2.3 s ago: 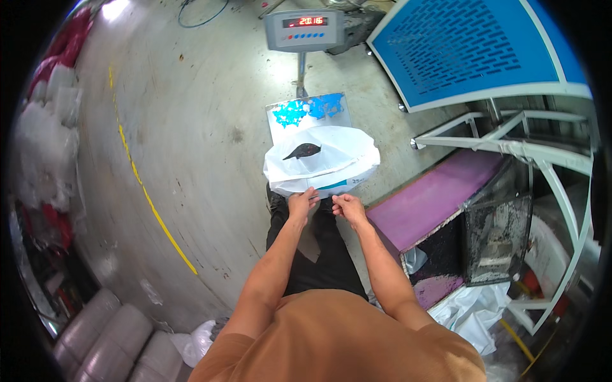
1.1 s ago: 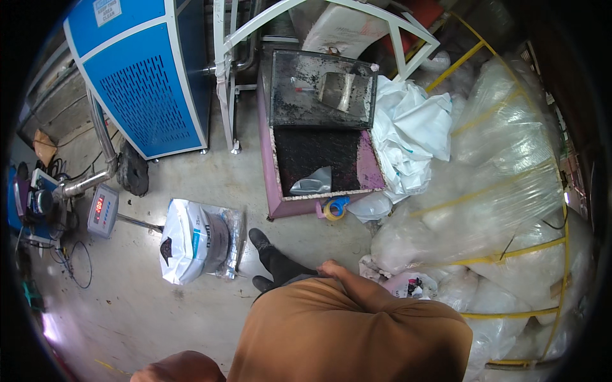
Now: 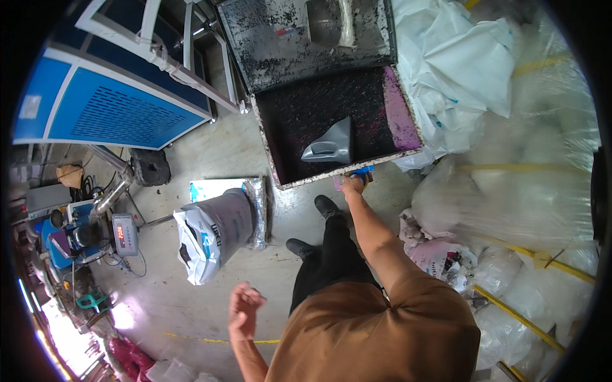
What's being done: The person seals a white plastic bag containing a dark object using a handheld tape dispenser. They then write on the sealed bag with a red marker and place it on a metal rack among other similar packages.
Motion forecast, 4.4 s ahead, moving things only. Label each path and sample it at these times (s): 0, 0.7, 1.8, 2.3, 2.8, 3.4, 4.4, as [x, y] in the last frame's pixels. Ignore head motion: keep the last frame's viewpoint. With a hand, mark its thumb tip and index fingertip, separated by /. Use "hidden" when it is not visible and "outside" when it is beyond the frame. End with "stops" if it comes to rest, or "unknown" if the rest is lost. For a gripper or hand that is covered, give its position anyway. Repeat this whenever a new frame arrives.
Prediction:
blue tape dispenser: [359, 174] [358, 189] [258, 282] [244, 275] [200, 275] [188, 260] [222, 245]
left hand: [243, 315]/[245, 284] [258, 308]/[260, 295] [214, 305]/[234, 296] [219, 283]/[224, 281] [189, 272]/[191, 269] [167, 230]/[169, 228] [204, 230]/[190, 226]
right hand: [343, 175]/[349, 174] [362, 193]/[363, 194] [258, 266]/[251, 277] [240, 256]/[242, 261] [212, 288]/[183, 272] [202, 271]/[182, 258] [237, 254]/[218, 243]

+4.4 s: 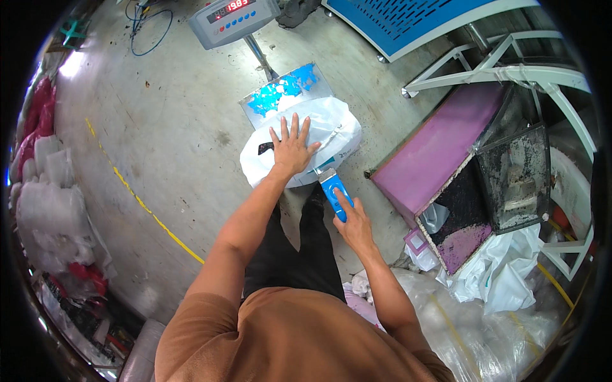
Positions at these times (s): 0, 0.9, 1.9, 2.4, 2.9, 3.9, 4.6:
white plastic bag: [306, 139] [299, 146] [293, 142] [298, 142] [300, 142] [300, 144] [294, 139]
blue tape dispenser: [336, 194] [338, 196] [359, 230] [367, 243] [376, 229] [360, 201] [312, 198]
left hand: [318, 144]/[307, 118] [333, 176]/[319, 141] [323, 174]/[316, 146] [286, 196]/[280, 169] [267, 168]/[241, 168] [251, 175]/[242, 165] [293, 163]/[299, 175]
right hand: [339, 219]/[340, 191] [339, 210]/[339, 196] [369, 251]/[373, 249] [367, 239]/[375, 233] [378, 227]/[389, 218] [377, 204]/[366, 198] [317, 219]/[325, 184]

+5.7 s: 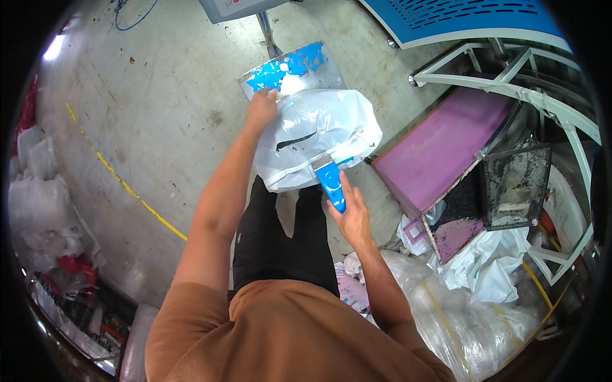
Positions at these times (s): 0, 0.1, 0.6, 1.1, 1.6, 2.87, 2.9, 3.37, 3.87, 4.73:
white plastic bag: [318, 137] [321, 138] [325, 146] [326, 147] [323, 145] [318, 147] [318, 147] [314, 144] stops
blue tape dispenser: [330, 183] [332, 185] [350, 213] [341, 194] [361, 231] [352, 221] [351, 220] [329, 228] [316, 221] [317, 213]
left hand: [278, 91]/[271, 91] [307, 110]/[293, 92] [315, 133]/[304, 105] [313, 134]/[302, 105] [314, 132]/[303, 104] [286, 177]/[285, 161] [286, 177]/[284, 161] [307, 172]/[312, 186] [263, 113]/[266, 116] [257, 111]/[260, 114]
right hand: [333, 204]/[345, 174] [333, 204]/[345, 173] [347, 228]/[356, 201] [336, 202]/[338, 184] [356, 233]/[360, 229] [367, 212]/[362, 207] [366, 211]/[362, 206] [343, 220]/[349, 194] [327, 228]/[332, 201] [326, 225]/[329, 198]

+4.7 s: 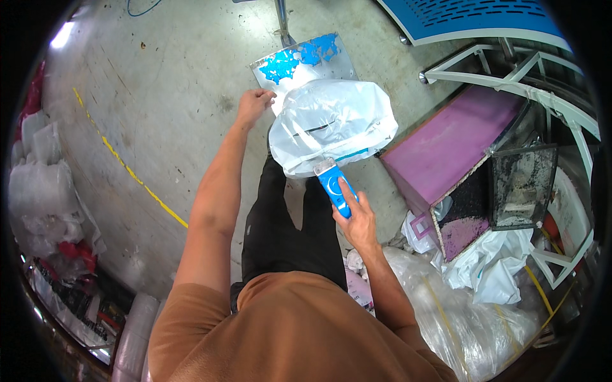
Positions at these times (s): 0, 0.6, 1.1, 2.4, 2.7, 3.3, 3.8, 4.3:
white plastic bag: [332, 125] [334, 128] [340, 129] [320, 124] [307, 114] [328, 125] stops
blue tape dispenser: [336, 188] [339, 185] [350, 194] [389, 258] [415, 249] [421, 231] stops
left hand: [272, 94]/[274, 97] [292, 101]/[275, 86] [327, 124]/[312, 97] [303, 98]/[289, 86] [296, 70]/[274, 76] [334, 182]/[332, 170] [260, 163]/[263, 162] [299, 147]/[271, 137]
right hand: [338, 209]/[343, 181] [338, 208]/[343, 180] [342, 216]/[346, 190] [379, 262]/[378, 259] [401, 249]/[397, 243] [405, 235]/[389, 228] [387, 166]/[388, 157] [370, 125]/[378, 113]

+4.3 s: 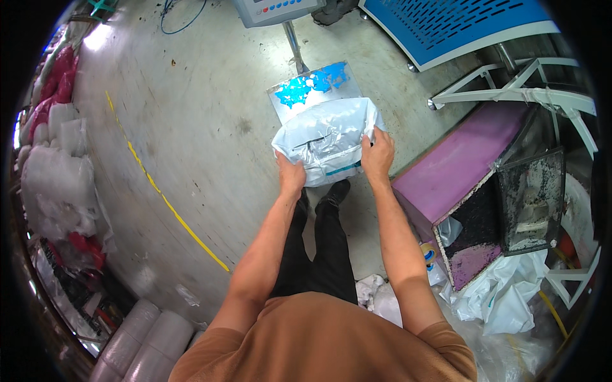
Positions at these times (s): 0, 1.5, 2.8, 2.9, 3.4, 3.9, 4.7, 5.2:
blue tape dispenser: [427, 254] [427, 254] [423, 186] [427, 180] [437, 171] [365, 111] [263, 139] [279, 142]
left hand: [300, 160]/[276, 150] [327, 127]/[296, 130] [347, 137]/[297, 138] [347, 137]/[300, 139] [351, 138]/[310, 140] [344, 136]/[313, 136] [352, 135]/[313, 137] [337, 141]/[315, 137]
right hand: [366, 138]/[373, 127] [415, 252]/[401, 249] [422, 196]/[404, 192] [428, 188]/[410, 186] [445, 175]/[426, 184] [377, 109]/[362, 122] [264, 121]/[259, 121] [273, 144]/[268, 135]

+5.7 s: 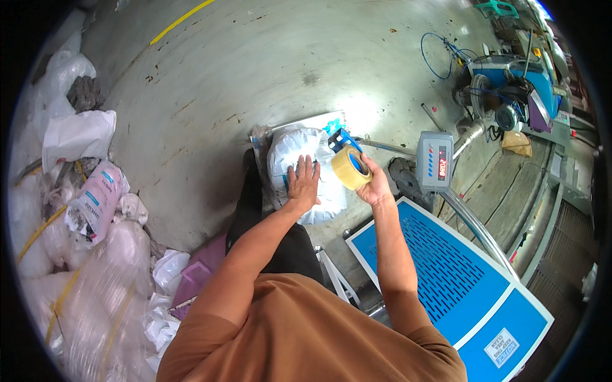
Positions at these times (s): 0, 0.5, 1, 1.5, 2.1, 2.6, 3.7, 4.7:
blue tape dispenser: [349, 161] [345, 178] [341, 158] [335, 164] [338, 194] [340, 243] [347, 255] [332, 223]
left hand: [318, 200]/[318, 164] [331, 143]/[329, 152] [299, 100]/[297, 103] [310, 172]/[303, 163] [313, 197]/[309, 193] [311, 197]/[306, 191] [328, 220]/[319, 220] [321, 194]/[319, 202]
right hand: [365, 155]/[351, 153] [353, 176]/[358, 161] [338, 174]/[346, 151] [335, 179]/[339, 159] [335, 213]/[341, 192] [338, 258]/[341, 242] [357, 259]/[351, 252] [337, 235]/[346, 213]

